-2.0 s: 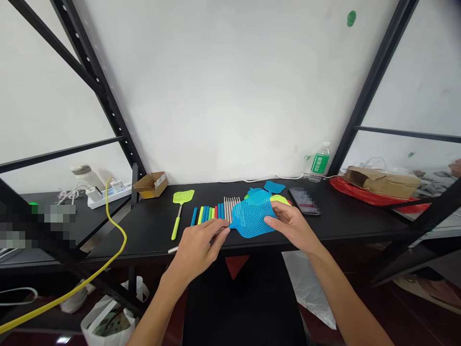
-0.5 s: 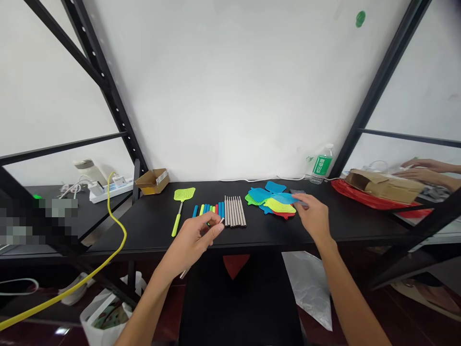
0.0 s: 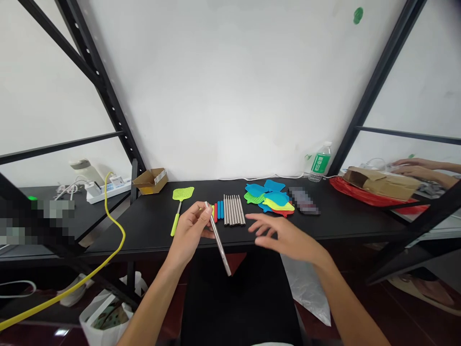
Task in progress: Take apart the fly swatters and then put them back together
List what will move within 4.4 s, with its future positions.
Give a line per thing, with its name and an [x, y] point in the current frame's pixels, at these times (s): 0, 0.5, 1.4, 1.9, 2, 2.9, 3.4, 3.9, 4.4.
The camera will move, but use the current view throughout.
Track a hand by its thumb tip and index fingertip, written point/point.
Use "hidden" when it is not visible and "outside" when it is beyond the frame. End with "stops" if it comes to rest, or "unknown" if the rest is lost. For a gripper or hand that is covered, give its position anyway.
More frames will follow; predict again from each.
silver metal rod: [218, 239] [233, 219] [242, 211] [246, 208] stops
neon yellow fly swatter head: [183, 193] [183, 193] [182, 193] [183, 186] [187, 184] [318, 222] [327, 219] [345, 225] [348, 228]
silver metal rod: [179, 208] [179, 208] [178, 209] [178, 204] [180, 201] [259, 227] [265, 222] [268, 226] [279, 206]
neon yellow handle grip: [174, 224] [174, 224] [176, 221] [176, 214] [177, 212] [235, 232] [235, 223] [233, 226] [191, 199]
left hand: [214, 209]/[213, 214] [211, 209]/[211, 207] [179, 222]/[175, 215] [177, 217]/[176, 215] [176, 215]/[177, 212] [231, 237]/[244, 228] [220, 225]/[221, 227] [212, 217]/[197, 241] [174, 199]/[174, 222]
right hand: [259, 239]/[246, 217] [243, 248]/[233, 234] [251, 223]/[245, 218] [251, 223]/[246, 218] [251, 222]/[247, 217] [258, 212]/[255, 238] [266, 209]/[272, 239] [268, 212]/[264, 243] [286, 203]/[277, 215]

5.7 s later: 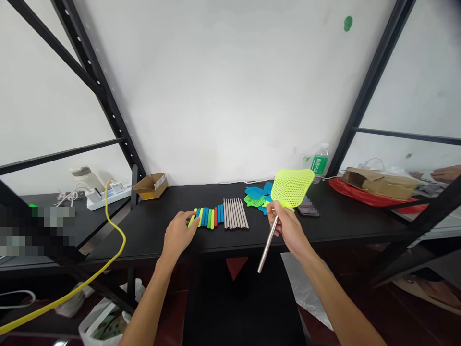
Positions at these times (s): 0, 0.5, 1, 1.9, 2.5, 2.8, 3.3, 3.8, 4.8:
neon yellow fly swatter head: [292, 187] [255, 208] [252, 219] [255, 224] [258, 220] [259, 220] [283, 229] [274, 210] [273, 211]
silver metal rod: [269, 241] [239, 240] [197, 231] [198, 237] [202, 244] [198, 246] [193, 242] [202, 236] [226, 231]
left hand: [197, 218]/[196, 215] [245, 235]/[247, 236] [225, 226]/[228, 219] [228, 233]/[228, 234] [230, 230]/[228, 244] [227, 231]/[224, 248] [220, 226]/[218, 241] [221, 224]/[223, 227] [197, 212]/[207, 215]
right hand: [277, 199]/[269, 214] [248, 226]/[242, 228] [270, 203]/[256, 205] [267, 220]/[261, 201] [271, 214]/[265, 213] [275, 212]/[269, 214] [285, 214]/[282, 203] [281, 205]/[280, 197] [252, 245]/[250, 260]

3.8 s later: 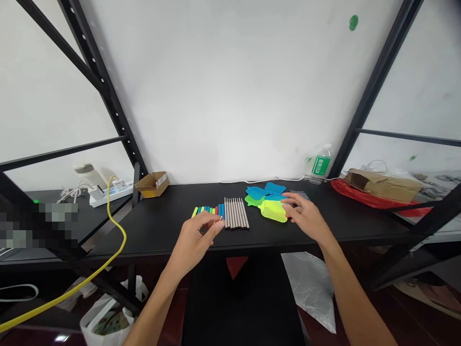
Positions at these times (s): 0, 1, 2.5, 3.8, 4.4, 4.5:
silver metal rod: [202, 235] [226, 230] [247, 216] stops
smartphone: [303, 197] [303, 197] [303, 197] [302, 202] [316, 201] [323, 201]
left hand: [222, 223]/[224, 226] [198, 211]/[208, 214] [214, 227]/[207, 213] stops
right hand: [282, 206]/[281, 197] [253, 245]/[250, 260] [254, 221]/[257, 225] [302, 203]/[318, 193] [313, 207]/[337, 200] [319, 207]/[344, 201]

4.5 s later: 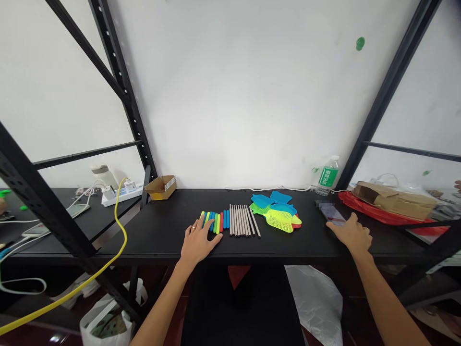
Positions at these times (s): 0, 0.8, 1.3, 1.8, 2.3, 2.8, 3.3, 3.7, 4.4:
left hand: [220, 233]/[213, 221] [220, 233]/[214, 220] [220, 233]/[214, 219] [220, 233]/[215, 220] [219, 233]/[215, 219] [219, 231]/[217, 223] [218, 230]/[213, 231] [217, 230]/[216, 224] [217, 231]/[211, 237]
right hand: [327, 219]/[353, 214] [327, 225]/[352, 217] [323, 218]/[345, 212] [268, 236]/[264, 231] [262, 236]/[257, 227] [262, 236]/[257, 226] [262, 235]/[256, 226] [261, 235]/[256, 226] [262, 235]/[259, 234]

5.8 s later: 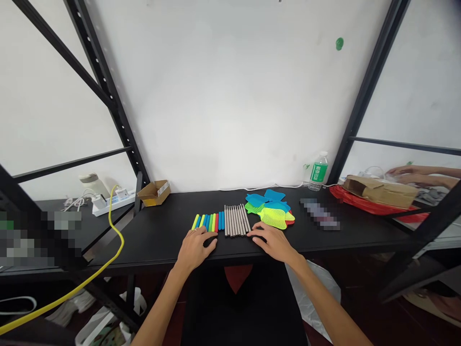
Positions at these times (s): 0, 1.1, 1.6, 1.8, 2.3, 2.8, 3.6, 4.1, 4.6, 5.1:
silver metal rod: [247, 219] [247, 219] [247, 219] [248, 220] [252, 222] [256, 222] [263, 212] [269, 218] stops
neon yellow handle grip: [195, 222] [195, 222] [195, 222] [195, 222] [194, 222] [193, 224] [194, 222] [202, 232] [218, 234] [221, 235]
left hand: [214, 238]/[216, 235] [202, 231]/[200, 222] [203, 230]/[200, 223] [202, 229]/[200, 222] [195, 232]/[202, 225] [196, 232]/[201, 226] [189, 227]/[192, 223] [192, 224]/[192, 221] [212, 235]/[211, 229] [214, 240]/[218, 234]
right hand: [255, 237]/[247, 235] [255, 236]/[246, 228] [255, 236]/[248, 231] [254, 236]/[252, 235] [256, 232]/[262, 235] [261, 226]/[263, 232] [263, 220]/[262, 225] [261, 225]/[261, 223] [264, 219]/[260, 221] [267, 213]/[261, 219]

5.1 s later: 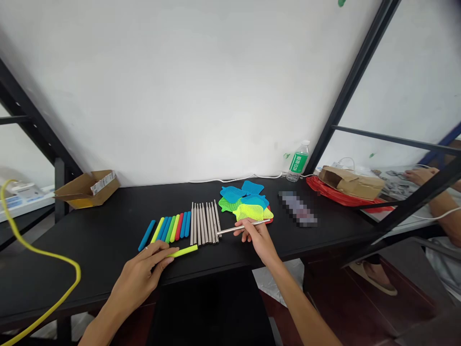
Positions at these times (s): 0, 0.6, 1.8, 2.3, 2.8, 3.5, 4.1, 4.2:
silver metal rod: [245, 227] [230, 231] [223, 244] [222, 237] [223, 235] [225, 236] stops
right hand: [243, 219]/[236, 226] [249, 219]/[237, 228] [236, 230]/[225, 235] [240, 229]/[237, 229] [240, 228]/[237, 229] [238, 228]/[236, 231] stops

